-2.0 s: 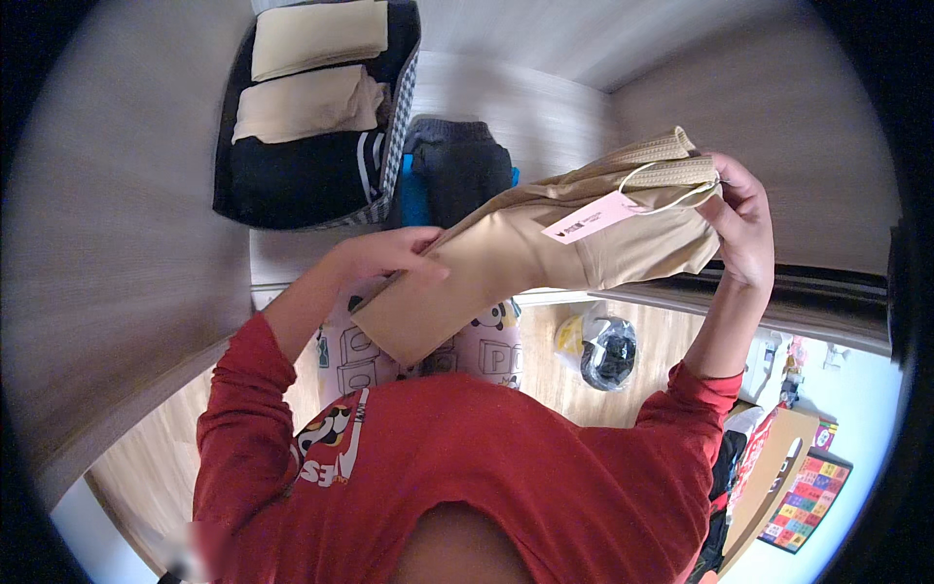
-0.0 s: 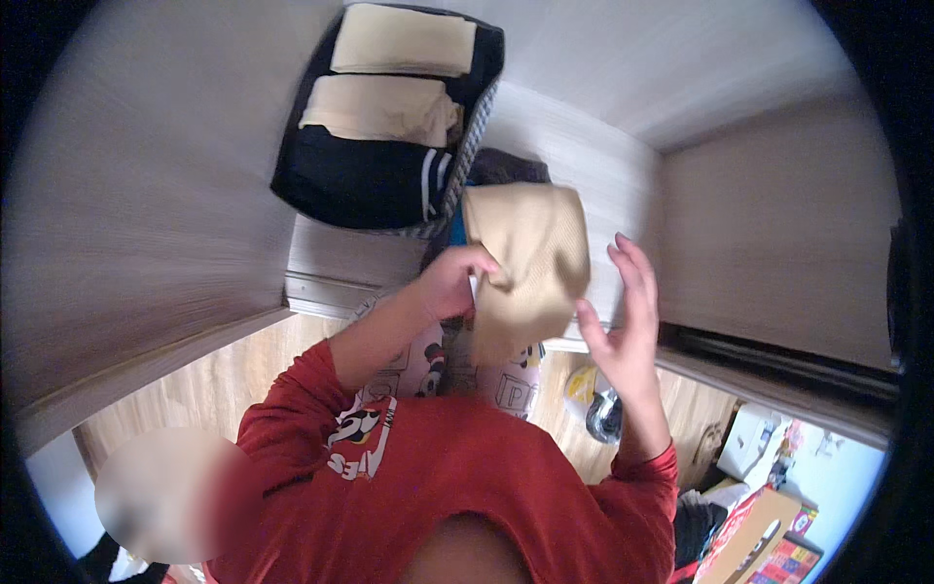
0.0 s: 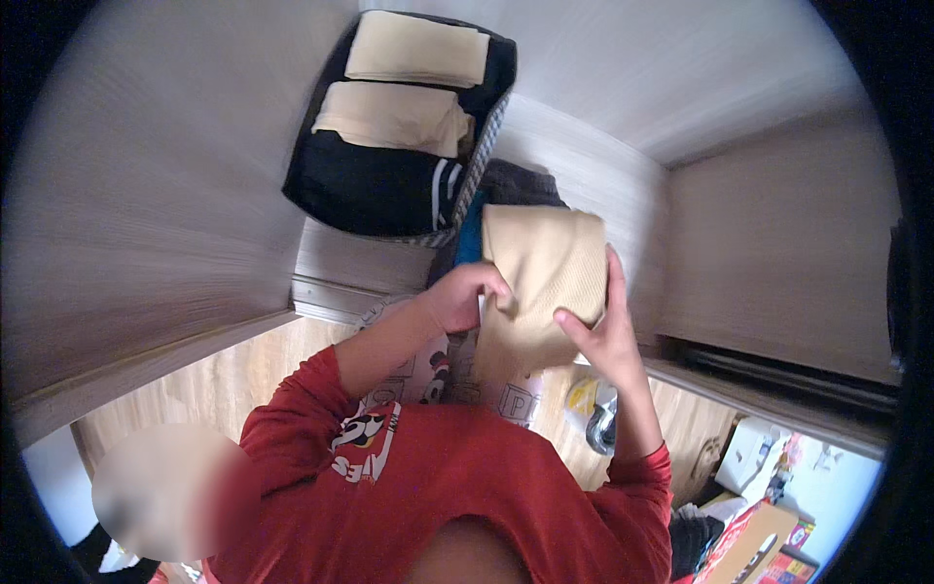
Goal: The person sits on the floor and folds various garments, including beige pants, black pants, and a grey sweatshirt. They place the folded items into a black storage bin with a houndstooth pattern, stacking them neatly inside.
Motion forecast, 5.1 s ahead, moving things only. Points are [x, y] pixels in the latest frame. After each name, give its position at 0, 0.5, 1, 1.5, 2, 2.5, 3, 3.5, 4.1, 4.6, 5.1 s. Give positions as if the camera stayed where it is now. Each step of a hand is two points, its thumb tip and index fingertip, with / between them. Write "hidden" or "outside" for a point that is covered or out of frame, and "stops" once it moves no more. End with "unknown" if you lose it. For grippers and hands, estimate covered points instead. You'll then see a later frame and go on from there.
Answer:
beige leggings with pink tag: [540, 280] [523, 286] [486, 218] [450, 65] [453, 54] [525, 209] [443, 134] [414, 43] [413, 43] [408, 47] [388, 54]
left hand: [492, 276]/[517, 276] [504, 306]/[520, 280] [470, 246]/[477, 223] [424, 81]/[431, 74] [467, 113]/[469, 83] [455, 218]/[456, 214] [418, 129]/[431, 122] [393, 41]/[398, 44] [381, 85]/[408, 26] [366, 64]/[399, 21] [456, 69]/[466, 43]
right hand: [577, 314]/[597, 265] [557, 303]/[549, 280] [536, 281]/[532, 264] [565, 252]/[557, 243] [580, 160]/[561, 146] [557, 206]/[525, 185] [536, 244]/[525, 238] [522, 193]/[516, 185] [431, 49]/[439, 30] [433, 54]/[448, 35] [590, 257]/[592, 247]

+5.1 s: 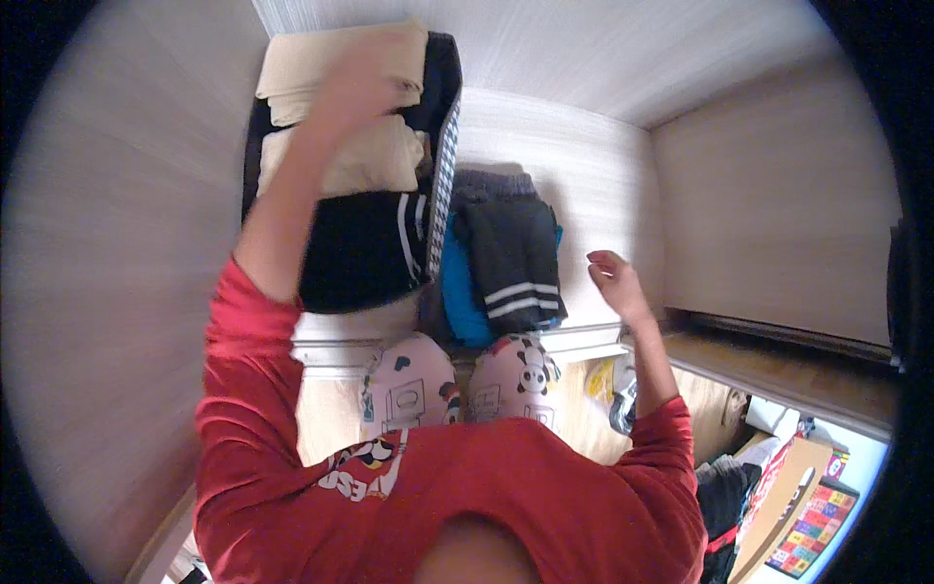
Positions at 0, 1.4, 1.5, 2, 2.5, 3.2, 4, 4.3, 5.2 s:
dark grey pants with white stripes: [514, 260] [555, 288] [541, 289] [518, 309] [506, 301] [482, 295] [501, 333] [577, 354] [558, 314]
left hand: [397, 90]/[402, 55] [518, 262]/[510, 236] [514, 272]/[504, 244] [506, 315]/[492, 296] [470, 297]/[463, 290] [335, 301]/[331, 282] [290, 309]/[274, 237] [544, 275]/[558, 259] [491, 298]/[486, 265]
right hand: [585, 265]/[586, 251] [564, 273]/[554, 254] [543, 282]/[540, 264] [529, 280]/[510, 276] [523, 281]/[507, 279] [592, 271]/[581, 270] [678, 216]/[666, 212] [604, 238]/[592, 238] [678, 304]/[687, 257]

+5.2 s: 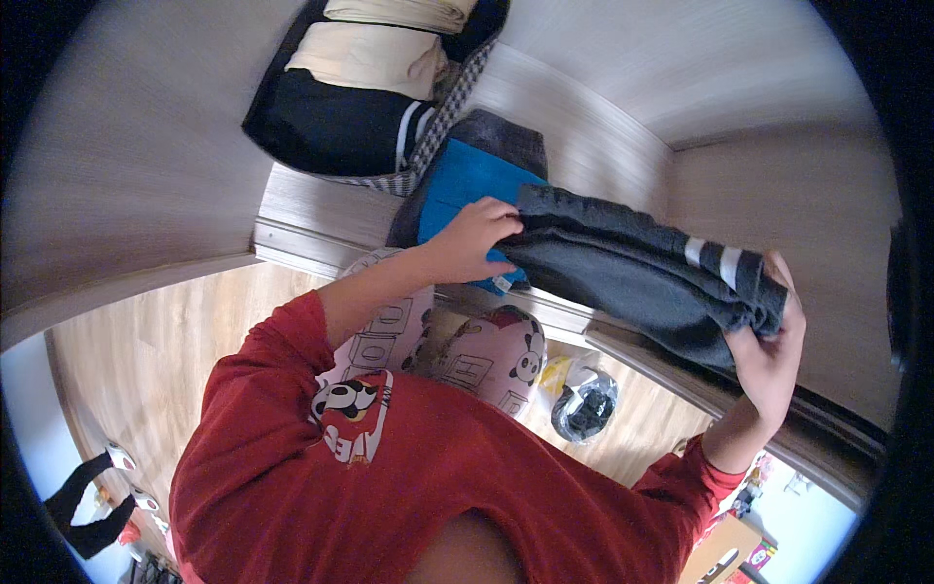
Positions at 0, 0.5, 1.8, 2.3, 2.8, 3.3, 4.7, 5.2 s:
dark grey pants with white stripes: [635, 270] [577, 233] [535, 209] [508, 212] [559, 228] [543, 229] [572, 244] [578, 255]
left hand: [509, 267]/[516, 229] [452, 196]/[452, 179] [323, 128]/[322, 127] [345, 200]/[353, 176] [487, 227]/[479, 205] [471, 212]/[458, 204] [524, 247]/[518, 245] [534, 242]/[531, 238]
right hand: [731, 319]/[750, 271] [716, 267]/[710, 261] [724, 263]/[731, 260] [427, 249]/[451, 188] [510, 238]/[499, 235] [554, 240]/[555, 233] [577, 250]/[564, 237] [596, 265]/[585, 255]

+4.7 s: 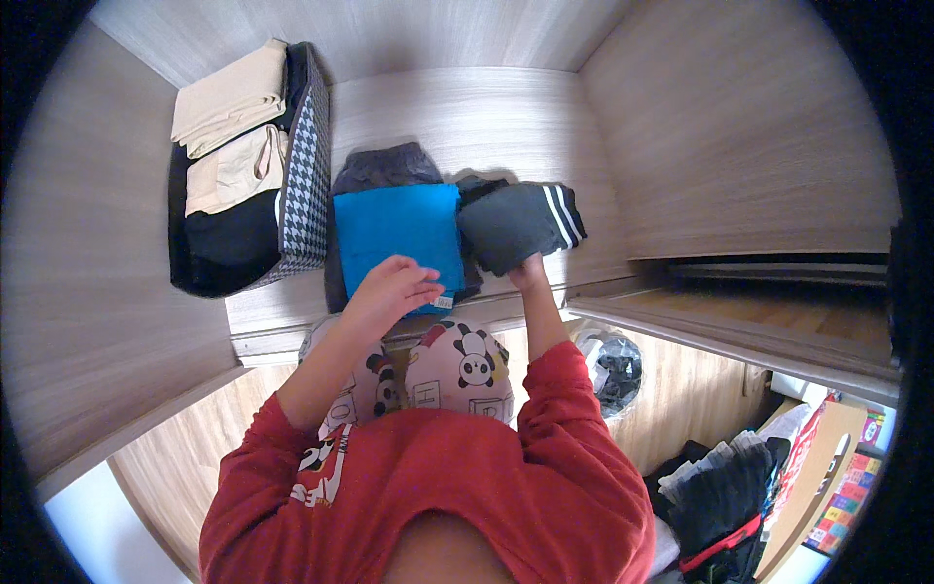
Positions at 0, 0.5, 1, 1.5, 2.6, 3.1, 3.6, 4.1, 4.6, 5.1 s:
dark grey pants with white stripes: [515, 223] [520, 233] [496, 293] [463, 334] [397, 395] [248, 320] [182, 233] [249, 228] [222, 242] [237, 240]
left hand: [420, 267]/[419, 266] [435, 255]/[433, 252] [422, 248]/[480, 280] [432, 280]/[461, 281] [416, 418]/[436, 357] [239, 360]/[291, 298] [162, 252]/[170, 237] [201, 256]/[189, 239] [207, 248]/[204, 191] [222, 277]/[232, 210]
right hand: [521, 227]/[507, 219] [542, 235]/[530, 228] [563, 269]/[530, 248] [528, 366]/[508, 331] [449, 397]/[412, 263] [337, 220]/[385, 132] [268, 191]/[270, 176] [330, 187]/[330, 193] [278, 210]/[243, 171] [287, 249]/[253, 237]

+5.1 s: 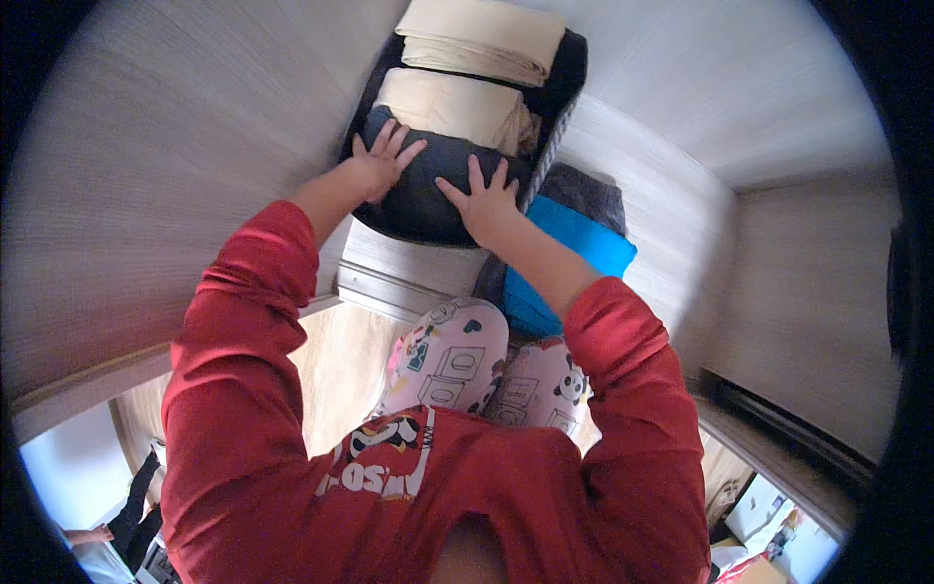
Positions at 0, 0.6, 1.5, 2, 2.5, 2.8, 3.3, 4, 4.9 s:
bright blue garment: [576, 251] [576, 251] [570, 272] [683, 265] [516, 280] [554, 265] [645, 323] [558, 254] [558, 254]
left hand: [370, 201]/[421, 142] [488, 138]/[495, 113] [462, 306]/[469, 304] [525, 290]/[531, 260] [504, 357]/[523, 296] [505, 388]/[533, 283] [444, 130]/[435, 112] [402, 89]/[400, 115] [414, 91]/[409, 119]
right hand: [473, 218]/[441, 184] [597, 301]/[611, 289] [580, 293]/[586, 279] [714, 306]/[720, 279] [594, 304]/[590, 295] [583, 274]/[568, 257] [631, 275]/[606, 273] [540, 116]/[550, 119] [563, 161]/[573, 153]

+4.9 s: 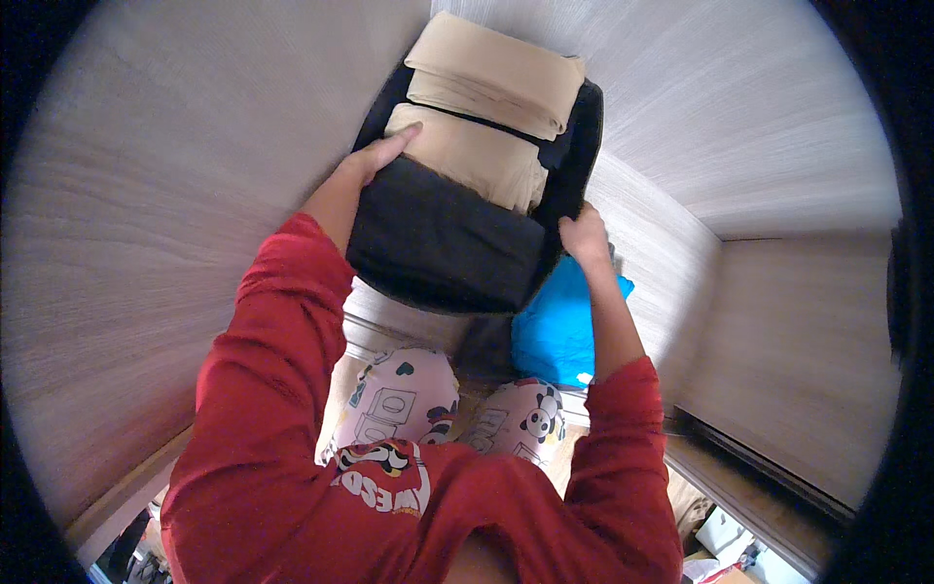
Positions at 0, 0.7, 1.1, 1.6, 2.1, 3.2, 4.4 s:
beige leggings with pink tag: [495, 70] [494, 74] [491, 70] [499, 77] [509, 80] [509, 84] [501, 93]
left hand: [418, 126]/[407, 151] [398, 117]/[418, 136] [392, 106]/[412, 120] [405, 108]/[419, 120] [423, 74]/[439, 87] [394, 112]/[401, 141] [374, 137]/[389, 166]
right hand: [571, 220]/[580, 209] [578, 225]/[579, 208] [608, 188]/[592, 187] [544, 208]/[526, 203] [553, 188]/[535, 185] [567, 193]/[555, 193] [600, 320]/[597, 313]

